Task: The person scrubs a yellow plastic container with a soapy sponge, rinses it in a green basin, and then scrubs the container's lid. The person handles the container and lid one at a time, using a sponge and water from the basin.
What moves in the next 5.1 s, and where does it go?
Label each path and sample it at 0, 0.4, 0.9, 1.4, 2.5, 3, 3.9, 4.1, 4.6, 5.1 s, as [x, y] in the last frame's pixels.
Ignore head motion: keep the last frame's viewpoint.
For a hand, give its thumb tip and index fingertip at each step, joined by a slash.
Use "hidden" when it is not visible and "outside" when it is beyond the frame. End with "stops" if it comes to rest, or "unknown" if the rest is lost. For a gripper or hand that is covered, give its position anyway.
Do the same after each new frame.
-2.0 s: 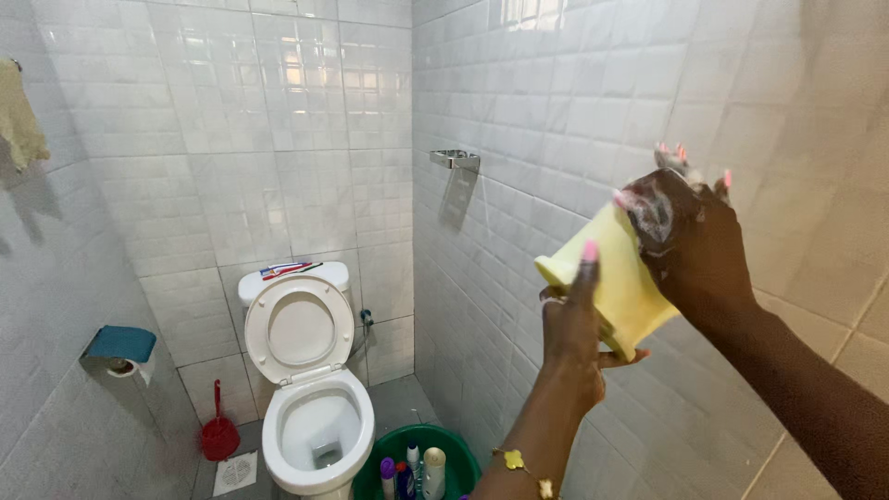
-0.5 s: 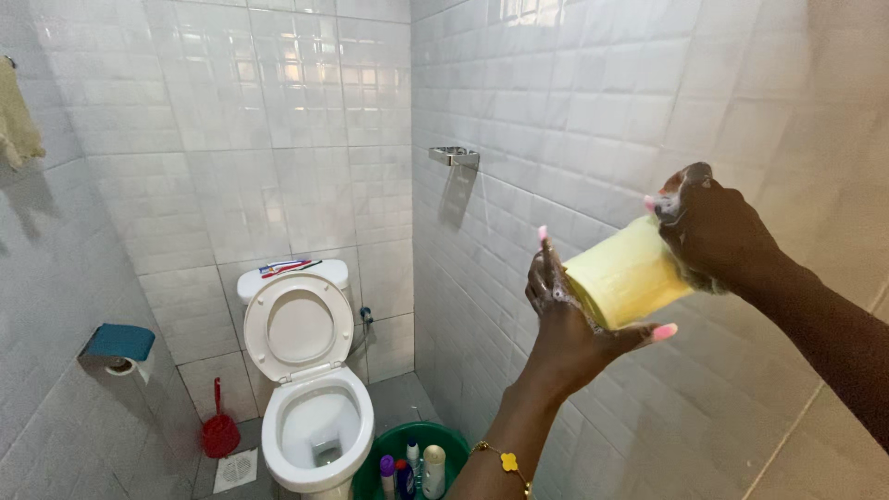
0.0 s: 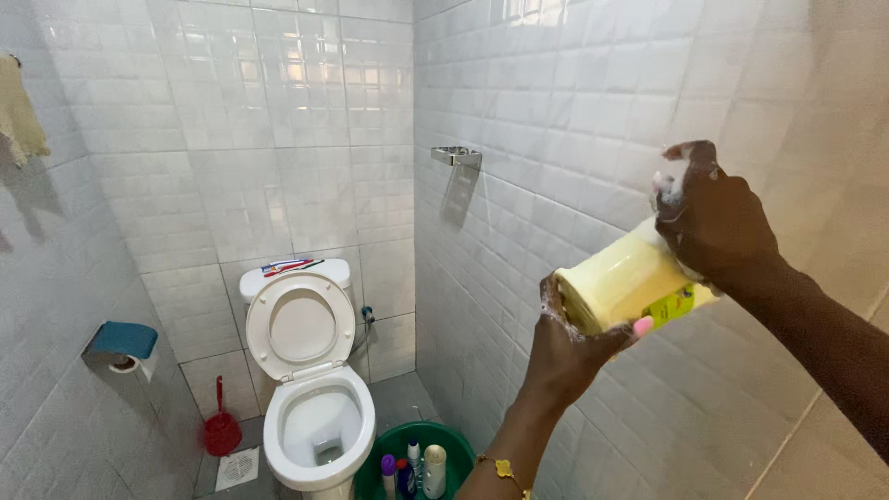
yellow plastic container: [628, 281] [639, 287] [698, 287] [631, 300] [616, 260] [579, 263] [611, 290] [610, 290] [618, 292] [639, 336]
soapy pale green sponge: [670, 222] [670, 241] [591, 254] [645, 255] [683, 276] [706, 245] [624, 243] [623, 249] [651, 239] [603, 255]
left hand: [643, 322]/[585, 272] [677, 310]/[608, 277] [669, 315]/[604, 280] [626, 277]/[626, 291] [579, 257]/[623, 250] [546, 275]/[554, 277] [588, 294]/[557, 278] [591, 296]/[551, 285] [574, 282]/[550, 291] [603, 285]/[599, 273]
right hand: [654, 192]/[673, 159] [645, 177]/[684, 178] [605, 273]/[598, 244] [636, 252]/[626, 221] [688, 281]/[682, 263] [710, 251]/[705, 252] [627, 257]/[625, 235] [626, 277]/[621, 243] [637, 234]/[652, 229] [610, 286]/[604, 230]

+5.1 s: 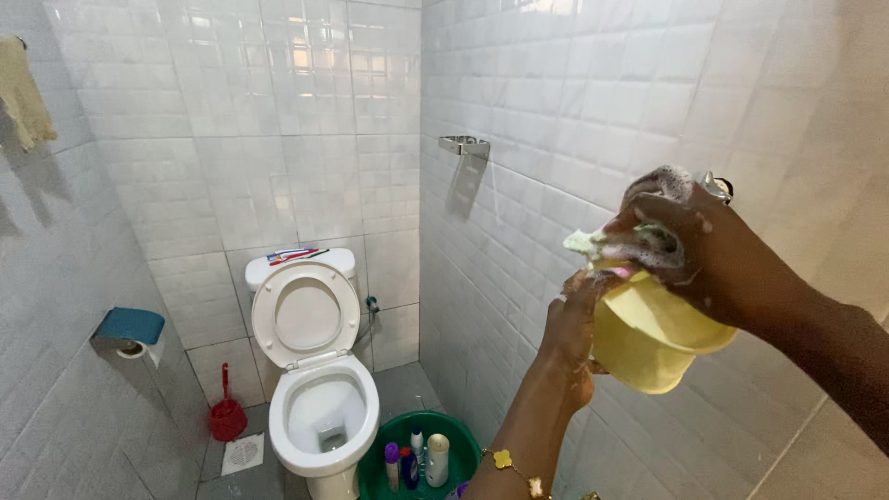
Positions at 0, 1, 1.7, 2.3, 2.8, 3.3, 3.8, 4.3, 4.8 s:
yellow plastic container: [653, 331] [636, 309] [622, 291] [605, 272] [635, 307] [637, 302] [608, 301] [622, 284] [617, 289]
soapy pale green sponge: [618, 247] [640, 241] [634, 225] [647, 223] [633, 229] [678, 227] [636, 246] [658, 239] [645, 242]
left hand: [617, 277]/[613, 265] [630, 281]/[547, 269] [595, 275]/[568, 262] [603, 272]/[527, 260] [595, 274]/[607, 288] [603, 282]/[607, 300] [588, 282]/[559, 287] [602, 283]/[559, 277] [613, 284]/[566, 269]
right hand: [624, 279]/[620, 221] [639, 246]/[635, 229] [630, 246]/[630, 202] [644, 249]/[647, 213] [620, 248]/[612, 219] [678, 202]/[685, 168] [633, 258]/[636, 227] [650, 231]/[638, 227] [631, 257]/[632, 232]

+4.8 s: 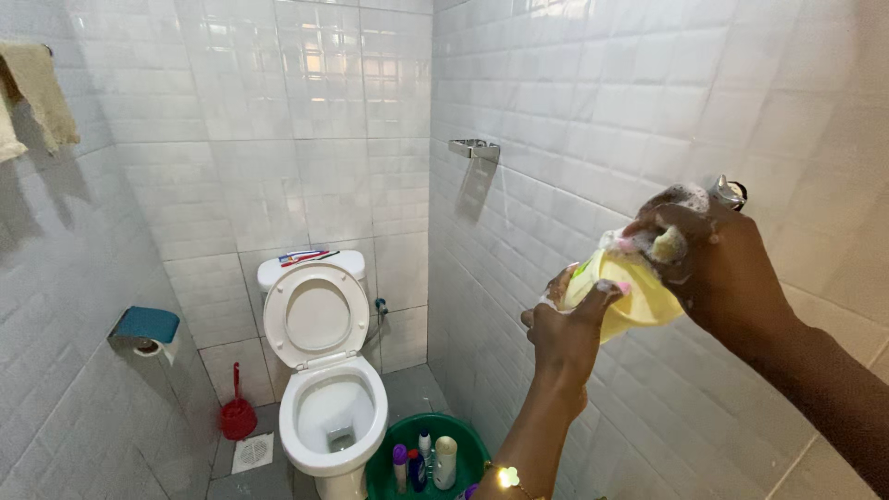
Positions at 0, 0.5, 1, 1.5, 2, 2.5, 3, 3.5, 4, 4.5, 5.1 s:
yellow plastic container: [625, 292] [627, 278] [641, 324] [640, 305] [637, 313] [634, 315] [650, 314] [632, 308] [635, 296] [635, 304] [620, 287]
soapy pale green sponge: [653, 244] [673, 228] [644, 245] [653, 240] [648, 243] [642, 248] [674, 235] [637, 248] [677, 239] [661, 242] [673, 253]
left hand: [620, 287]/[574, 271] [621, 290]/[566, 270] [610, 288]/[605, 290] [616, 279]/[592, 262] [621, 290]/[582, 270] [629, 290]/[579, 259] [621, 273]/[562, 271] [619, 289]/[579, 274] [597, 270]/[558, 280] [599, 290]/[602, 289] [591, 291]/[570, 280]
right hand: [639, 260]/[640, 234] [659, 230]/[660, 219] [625, 277]/[600, 228] [637, 263]/[641, 226] [637, 260]/[638, 224] [641, 273]/[634, 230] [654, 241]/[649, 236] [616, 269]/[619, 235] [651, 246]/[659, 242] [646, 263]/[646, 231] [678, 276]/[685, 241]

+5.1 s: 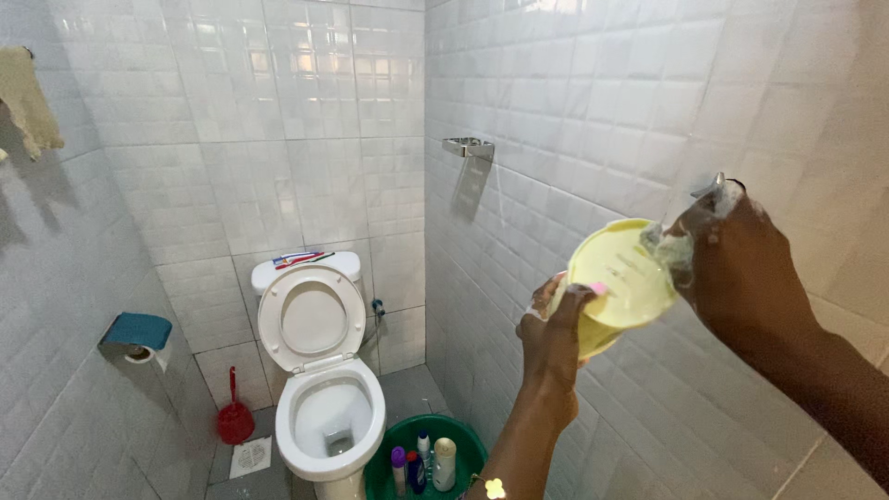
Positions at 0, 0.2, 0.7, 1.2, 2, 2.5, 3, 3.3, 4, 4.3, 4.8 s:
yellow plastic container: [617, 285] [619, 288] [610, 287] [595, 291] [606, 297] [590, 325] [575, 349] [570, 356] [568, 344] [566, 344] [550, 355]
soapy pale green sponge: [670, 250] [656, 240] [662, 251] [643, 298] [655, 292] [669, 275] [624, 317] [619, 326] [614, 315] [609, 312] [594, 330]
left hand: [587, 289]/[567, 278] [597, 290]/[574, 276] [576, 280]/[560, 274] [565, 270]/[565, 278] [574, 272]/[574, 284] [539, 291]/[562, 308] [537, 314]/[565, 331] [540, 322]/[568, 342] [539, 311]/[573, 327] [538, 309]/[573, 326] [518, 321]/[551, 337]
right hand: [675, 273]/[681, 237] [658, 254]/[656, 221] [665, 271]/[661, 231] [625, 319]/[619, 278] [637, 301]/[636, 264] [679, 266]/[671, 254] [613, 291]/[606, 297] [607, 302]/[607, 309] [606, 288]/[604, 293] [606, 291]/[601, 290] [611, 299]/[599, 302]

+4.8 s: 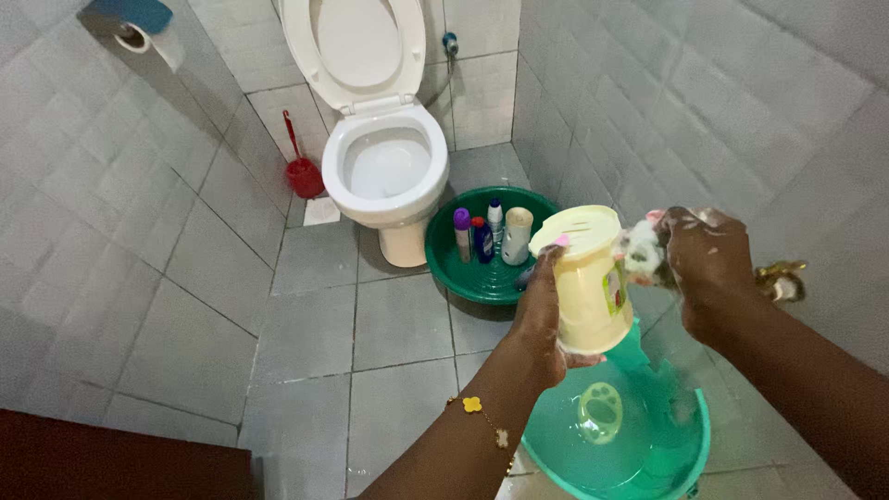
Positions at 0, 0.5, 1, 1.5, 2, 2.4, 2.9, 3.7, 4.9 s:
yellow plastic container: [589, 281] [617, 299] [612, 305] [597, 308] [601, 306] [604, 314] [599, 353] [587, 439] [587, 439]
yellow oval lid with holes: [600, 412] [600, 412] [600, 412] [600, 412] [607, 410] [612, 408] [597, 376] [595, 343] [606, 352]
soapy pale green sponge: [643, 253] [673, 293] [670, 319] [652, 371] [675, 424] [679, 401] [692, 336] [638, 290] [664, 269]
left hand: [554, 242]/[590, 260] [594, 262]/[619, 278] [587, 273]/[606, 297] [572, 279]/[566, 322] [579, 274]/[538, 321] [587, 293]/[556, 328] [595, 281]/[614, 307] [574, 253]/[626, 263] [594, 264]/[647, 264]
right hand: [670, 216]/[653, 220] [663, 244]/[653, 255] [668, 320]/[665, 296] [641, 345]/[649, 364] [616, 401]/[643, 394] [634, 381]/[627, 393] [645, 316]/[620, 317] [665, 270]/[652, 240] [657, 285]/[648, 215]

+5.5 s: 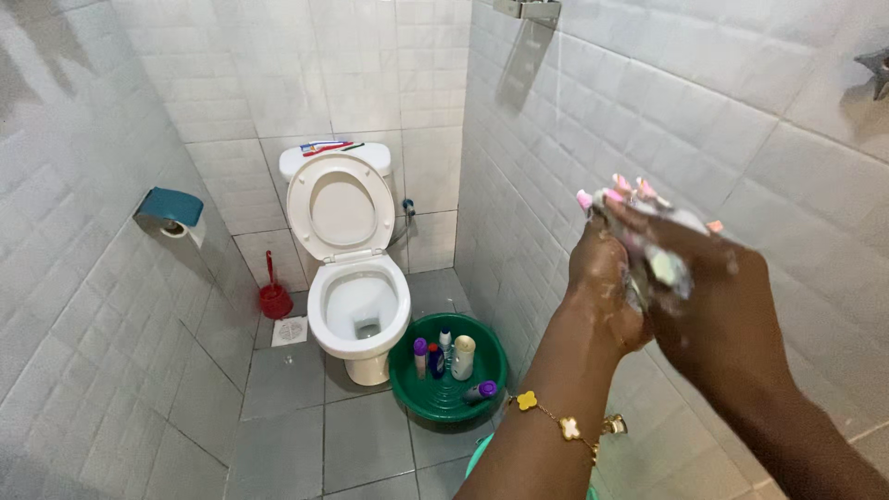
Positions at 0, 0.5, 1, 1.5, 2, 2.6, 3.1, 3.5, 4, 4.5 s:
yellow oval lid with holes: [634, 296] [631, 275] [633, 299] [625, 273] [632, 282] [611, 264] [633, 282] [628, 276] [611, 280] [625, 280]
soapy pale green sponge: [658, 261] [697, 300] [640, 243] [657, 306] [698, 311] [657, 251] [663, 291] [695, 269] [664, 291] [665, 270]
left hand: [602, 192]/[660, 203] [595, 218]/[630, 205] [597, 232]/[638, 236] [585, 225]/[622, 237] [590, 213]/[634, 213] [593, 193]/[647, 210] [599, 211]/[639, 208] [594, 205]/[610, 232] [608, 223]/[573, 252] [622, 225]/[594, 225]
right hand: [632, 269]/[618, 206] [691, 332]/[691, 251] [654, 283]/[633, 212] [663, 330]/[641, 284] [701, 337]/[633, 289] [698, 295]/[617, 265] [673, 322]/[646, 307] [687, 290]/[680, 242] [670, 318]/[659, 258] [666, 296]/[666, 258]

